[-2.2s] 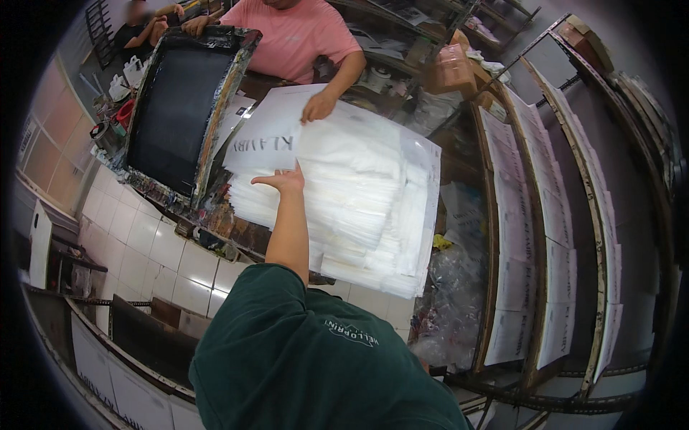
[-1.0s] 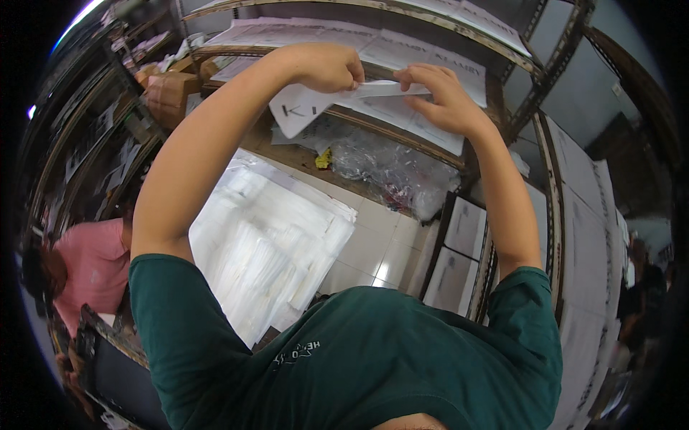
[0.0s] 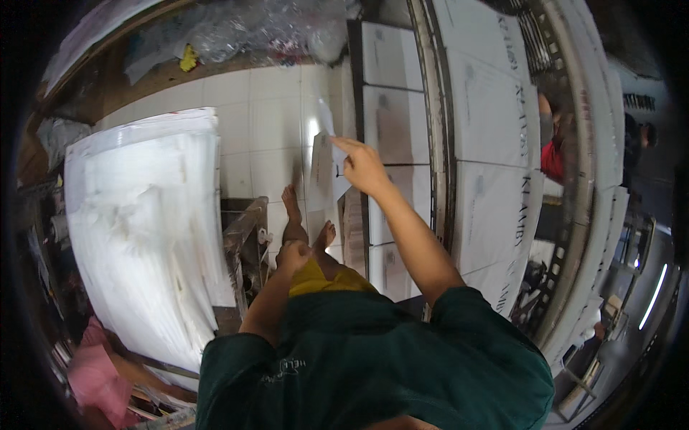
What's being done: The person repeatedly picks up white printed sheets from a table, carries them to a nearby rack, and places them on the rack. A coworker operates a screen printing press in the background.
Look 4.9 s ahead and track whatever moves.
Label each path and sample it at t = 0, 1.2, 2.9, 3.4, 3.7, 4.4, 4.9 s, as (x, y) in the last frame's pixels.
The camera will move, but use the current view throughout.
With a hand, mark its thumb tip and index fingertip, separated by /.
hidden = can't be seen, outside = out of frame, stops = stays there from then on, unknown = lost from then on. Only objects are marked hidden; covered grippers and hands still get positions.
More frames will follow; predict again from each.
white KLAMBY printed sheet: (327, 161) (419, 137) (398, 134) stops
white KLAMBY printed sheet: hidden hidden hidden hidden hidden (161, 369) (112, 326)
left hand: (310, 255)/(301, 244) (304, 287)/(288, 274) (350, 282)/(340, 256) (168, 350)/(157, 333) (158, 349)/(151, 335) (158, 355)/(152, 330) (114, 336)/(112, 289)
right hand: (353, 158)/(333, 137) (472, 151)/(471, 142) (355, 236)/(349, 229) (342, 137)/(333, 127) (365, 156)/(354, 148) (352, 232)/(338, 215) (248, 245)/(239, 227)

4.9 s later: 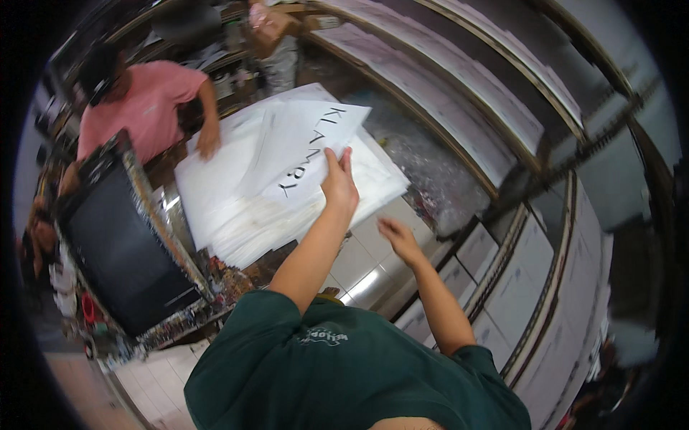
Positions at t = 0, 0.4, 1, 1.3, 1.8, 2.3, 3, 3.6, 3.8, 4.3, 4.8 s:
white KLAMBY printed sheet: (301, 150) (395, 203) (395, 280) (392, 305) (420, 341) (423, 345) (439, 302) stops
left hand: (321, 152)/(335, 152) (422, 263)/(425, 254) (276, 339)/(279, 326) (264, 355)/(267, 335) (274, 349)/(272, 329) (276, 349)/(274, 329) (275, 349)/(273, 330) (297, 357)/(297, 344) (315, 347)/(319, 329) (276, 326)/(283, 302) (274, 324)/(280, 298)
right hand: (385, 231)/(383, 224) (442, 234)/(443, 231) (406, 330)/(414, 323) (414, 347)/(421, 342) (454, 372)/(460, 370) (458, 375)/(464, 374) (396, 351)/(404, 347) (321, 362)/(325, 354) (357, 343)/(359, 336) (375, 318)/(379, 309) (375, 323)/(379, 313)

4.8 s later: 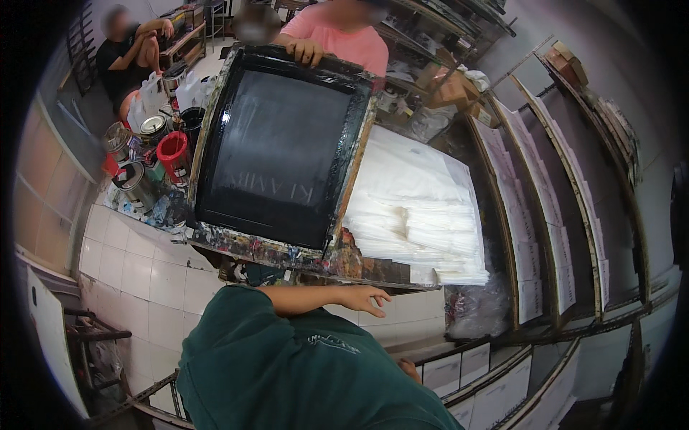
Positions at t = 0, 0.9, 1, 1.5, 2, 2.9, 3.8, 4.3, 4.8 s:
left hand: (383, 317)/(389, 300) (371, 316)/(379, 300) (368, 318)/(375, 302) (359, 321)/(365, 302) (358, 313)/(372, 293) (338, 300)/(365, 284) (341, 309)/(363, 289) (341, 310)/(362, 289) unknown
right hand: (398, 363)/(401, 357) (389, 367)/(392, 362) (387, 368)/(390, 363) (384, 364)/(386, 363) (377, 372)/(380, 365) (361, 379)/(363, 377) (373, 390)/(378, 386) (385, 390)/(388, 388) (392, 385)/(396, 383)

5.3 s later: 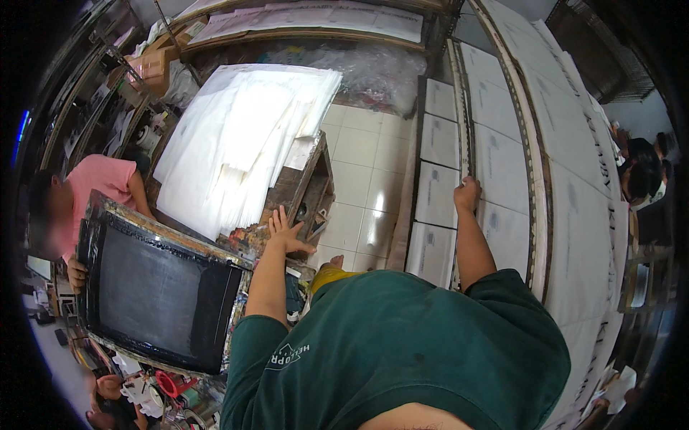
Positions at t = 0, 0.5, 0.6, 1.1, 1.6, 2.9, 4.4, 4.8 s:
right hand: (463, 186)/(465, 181) (466, 190)/(470, 181) (466, 190)/(470, 182) (467, 179)/(472, 176) (470, 182)/(474, 180) (425, 189)/(425, 177) (422, 236)/(419, 225) (426, 237)/(423, 226)

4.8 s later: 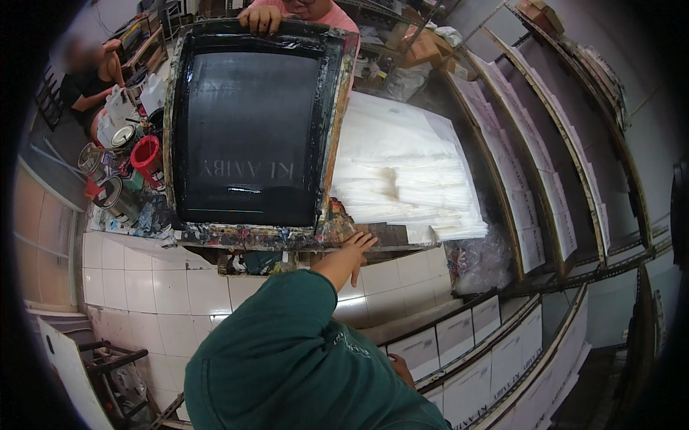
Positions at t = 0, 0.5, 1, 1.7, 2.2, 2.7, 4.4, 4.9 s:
white KLAMBY printed sheet: hidden (357, 146) (380, 156) (450, 268) (427, 332) (339, 329) (339, 372) (351, 408)
left hand: (353, 285)/(369, 262) (380, 274)/(384, 251) (409, 204)/(411, 212) (436, 333)/(435, 334) (296, 322)/(299, 309) (228, 330)/(237, 315) (239, 324)/(239, 307) (239, 324)/(240, 306)
right hand: (383, 362)/(388, 354) (381, 359)/(388, 352) (380, 349)/(386, 341) (476, 301)/(477, 294) (425, 361)/(433, 357) (336, 353)/(340, 349) (350, 408)/(349, 409) outside

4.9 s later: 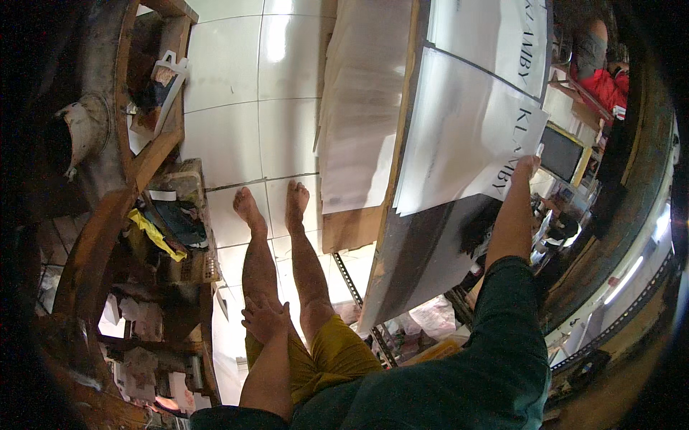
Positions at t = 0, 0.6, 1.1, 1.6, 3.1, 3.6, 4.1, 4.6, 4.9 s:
white KLAMBY printed sheet: (468, 138) (466, 131) (485, 148) stops
left hand: (286, 307)/(258, 296) (286, 304)/(259, 293) (293, 309)/(272, 287) (335, 292)/(286, 211) unknown
right hand: (524, 158)/(527, 159) (529, 146)/(531, 144) (400, 196)/(424, 188) (415, 238)/(417, 188) unknown

